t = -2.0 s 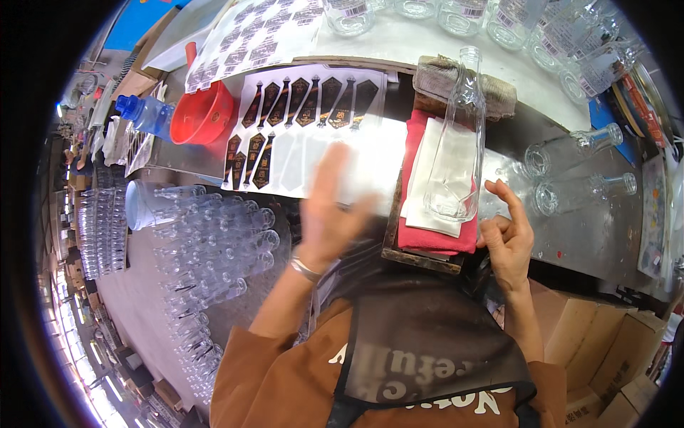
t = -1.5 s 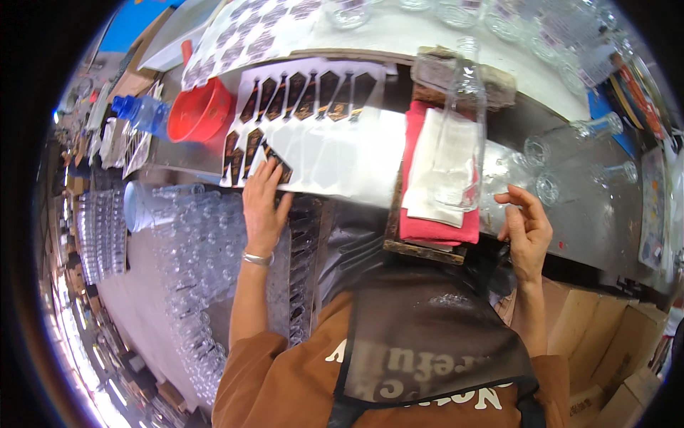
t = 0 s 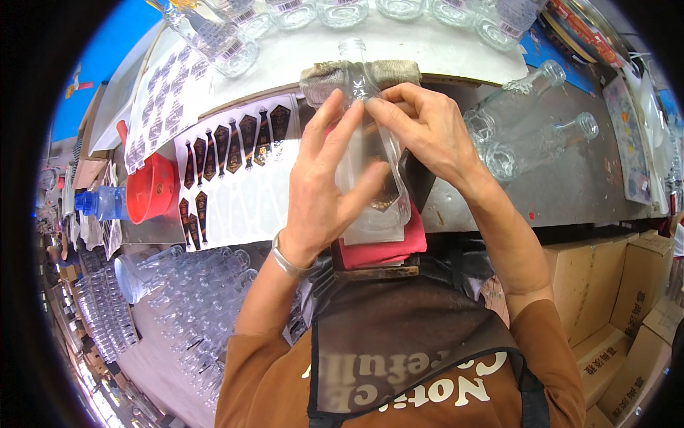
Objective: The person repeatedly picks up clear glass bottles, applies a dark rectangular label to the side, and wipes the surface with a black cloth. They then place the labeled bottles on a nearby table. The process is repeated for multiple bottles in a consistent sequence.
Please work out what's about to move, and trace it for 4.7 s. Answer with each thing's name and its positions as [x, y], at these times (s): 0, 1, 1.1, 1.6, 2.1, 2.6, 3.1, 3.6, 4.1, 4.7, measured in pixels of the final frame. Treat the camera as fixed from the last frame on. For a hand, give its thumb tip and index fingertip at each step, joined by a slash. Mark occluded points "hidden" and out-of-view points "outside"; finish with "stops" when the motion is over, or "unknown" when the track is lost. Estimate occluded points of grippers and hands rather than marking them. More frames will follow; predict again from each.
black flat scraper pad: [420, 182] [430, 245] [430, 246] [433, 236] [430, 241] [430, 245] [437, 148] [389, 55] [444, 152] [424, 166]
left hand: [375, 166]/[361, 104] [366, 181]/[341, 139] [366, 181]/[341, 138] [356, 179]/[338, 139] [357, 180]/[334, 133] [365, 152]/[359, 101] [365, 153]/[342, 92] [372, 153]/[324, 87] [356, 90]/[348, 107] [345, 100]/[363, 117]
right hand: [369, 105]/[380, 104] [393, 180]/[393, 152] [393, 181]/[394, 155] [400, 173]/[390, 160] [394, 182]/[391, 156] [392, 188]/[391, 162] [452, 119]/[439, 111] [391, 61]/[372, 36] [464, 140]/[448, 117] [370, 91]/[379, 126]

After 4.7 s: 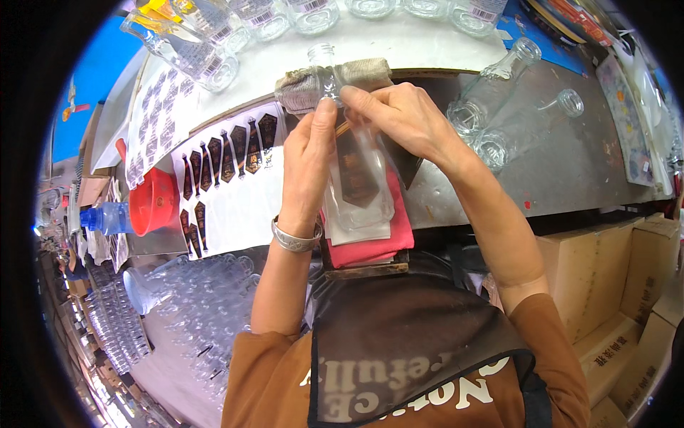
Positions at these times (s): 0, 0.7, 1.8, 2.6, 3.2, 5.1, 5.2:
black flat scraper pad: [406, 163] [411, 142] [360, 77] [357, 68] [359, 71] hidden hidden
left hand: [323, 104]/[344, 119] [311, 131]/[320, 118] [378, 228]/[297, 154] [380, 223]/[308, 155] [381, 225]/[293, 162] [344, 219]/[298, 165] [336, 216]/[286, 163]
right hand: [343, 94]/[359, 126] [393, 90]/[381, 100] [359, 115]/[343, 98] [368, 71]/[356, 48] [365, 110]/[351, 92] [408, 201]/[408, 168] [416, 198]/[415, 166]

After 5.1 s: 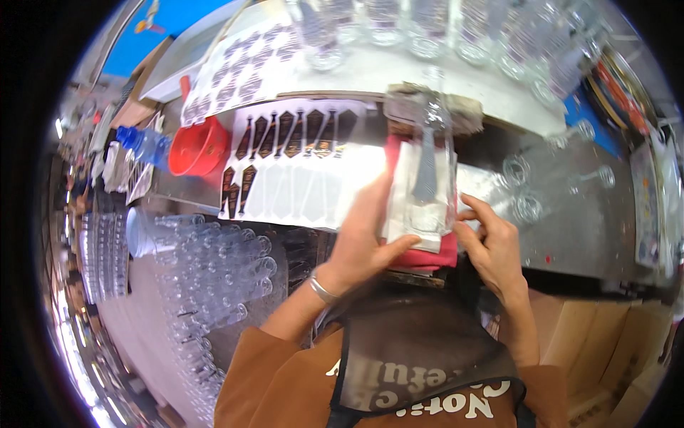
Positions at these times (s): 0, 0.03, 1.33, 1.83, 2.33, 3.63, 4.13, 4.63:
black flat scraper pad: hidden hidden hidden [462, 235] [459, 240] [485, 190] [461, 130] [405, 181]
left hand: [397, 226]/[376, 165] [391, 221]/[365, 160] [424, 238]/[433, 194] [408, 179]/[417, 140] [412, 188]/[421, 149] [415, 192]/[421, 151] [413, 238]/[395, 162] [422, 230]/[382, 159]
right hand: [458, 225]/[463, 198] [464, 225]/[469, 198] [438, 235]/[450, 189] [443, 175]/[440, 161] [432, 184]/[435, 159] [502, 157]/[485, 157] [461, 139]/[459, 117] [422, 179]/[412, 160]

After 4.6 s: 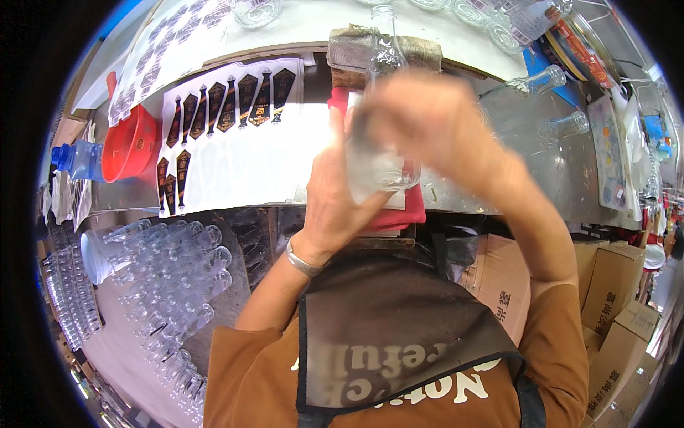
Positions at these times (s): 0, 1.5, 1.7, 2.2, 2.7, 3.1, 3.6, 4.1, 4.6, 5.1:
clear glass bottle: [385, 107] [367, 120] [364, 119] [490, 40] [514, 11] [502, 21] stops
clear glass bottle: [540, 133] [540, 133] [540, 133] [540, 133] [540, 133] [539, 164] [384, 113] [390, 116] stops
black flat scraper pad: [366, 131] [457, 42] [460, 81] [566, 98] [588, 52] [551, 209] [434, 214] [446, 223] [469, 217] [459, 223]
black tie-shaped label: [183, 169] [183, 169] [183, 169] [183, 169] [183, 169] [183, 169] [183, 169] [183, 169] [227, 179] [262, 118]
transparent barcode label: hidden [365, 129] [363, 129] [476, 48] [501, 19] stops
left hand: [386, 187]/[336, 108] [377, 195]/[334, 98] [341, 69]/[360, 76] [378, 144]/[361, 84] [386, 149]/[371, 98] [421, 182]/[418, 129] [379, 139]/[349, 90] [306, 159]/[271, 125] [277, 213]/[250, 177] [263, 126]/[272, 113]
right hand: [385, 127]/[373, 106] [468, 31]/[463, 13] [470, 44]/[448, 37] outside outside [550, 152]/[564, 133] [413, 161]/[413, 130] [447, 169]/[440, 141] [474, 162]/[466, 149] [455, 171]/[447, 158]

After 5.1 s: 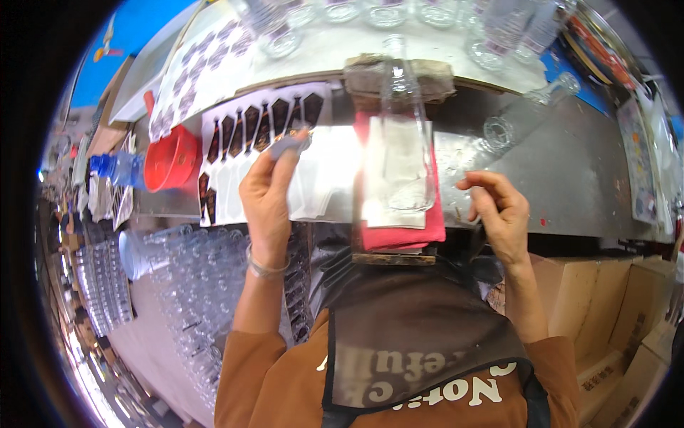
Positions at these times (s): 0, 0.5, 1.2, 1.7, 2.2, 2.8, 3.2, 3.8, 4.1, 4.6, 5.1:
black flat scraper pad: [478, 241] [470, 230] [460, 244] [463, 241] [451, 221] [447, 227] [454, 216] [451, 153] [424, 78] [437, 66] [444, 157]
black tie-shaped label: [289, 144] [404, 150] [410, 146] [410, 144] [407, 142] [406, 141] [408, 145] [411, 146] [410, 149] stops
left hand: [290, 152]/[298, 139] [402, 199]/[402, 160] [409, 150]/[405, 95] [406, 152]/[387, 87] [396, 168]/[375, 123] [397, 167]/[376, 125] [396, 138]/[385, 87] [398, 135]/[390, 84] [399, 138]/[369, 76] [386, 112]/[374, 93] [390, 92]/[385, 95]
right hand: [474, 189]/[466, 177] [448, 195]/[455, 153] [429, 213]/[431, 152] [436, 207]/[431, 156] [422, 169]/[427, 134] [418, 169]/[426, 133] [428, 159]/[427, 137] [463, 135]/[452, 119] [434, 69]/[417, 47] [449, 40]/[432, 35] [404, 90]/[419, 118]

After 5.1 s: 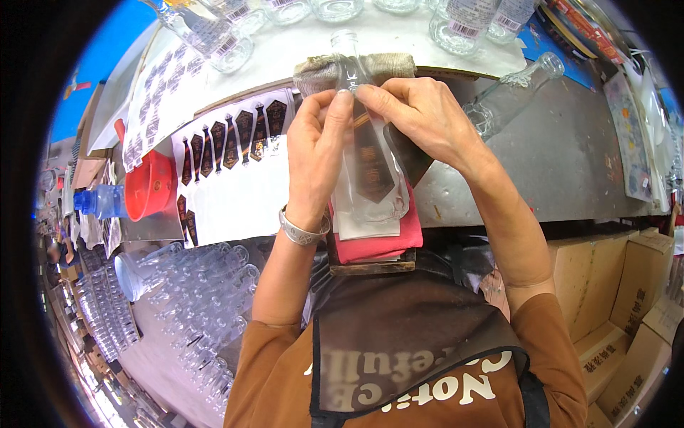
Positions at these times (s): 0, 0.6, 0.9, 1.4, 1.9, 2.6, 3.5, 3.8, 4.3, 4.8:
black flat scraper pad: [413, 158] [420, 150] [420, 122] [413, 99] [358, 69] [412, 238] [371, 186] [371, 223] [418, 152] [362, 81]
black tie-shaped label: [369, 156] [370, 153] [370, 152] [373, 154] [374, 156] [370, 151] [362, 132] [369, 149] stops
left hand: [346, 95]/[345, 96] [342, 76]/[345, 101] [346, 80]/[348, 104] [343, 99]/[356, 106] [369, 123]/[349, 97] [376, 217]/[316, 146] [383, 220]/[307, 148] [373, 217]/[325, 148] [362, 178]/[330, 131] [354, 182]/[333, 132]
right hand: [359, 92]/[383, 116] [375, 76]/[379, 117] [422, 94]/[410, 84] [424, 86]/[417, 64] [367, 60]/[351, 39] [402, 236]/[373, 230] [384, 185]/[370, 165] [400, 232]/[391, 228] [431, 152]/[427, 125] [376, 80]/[355, 57]

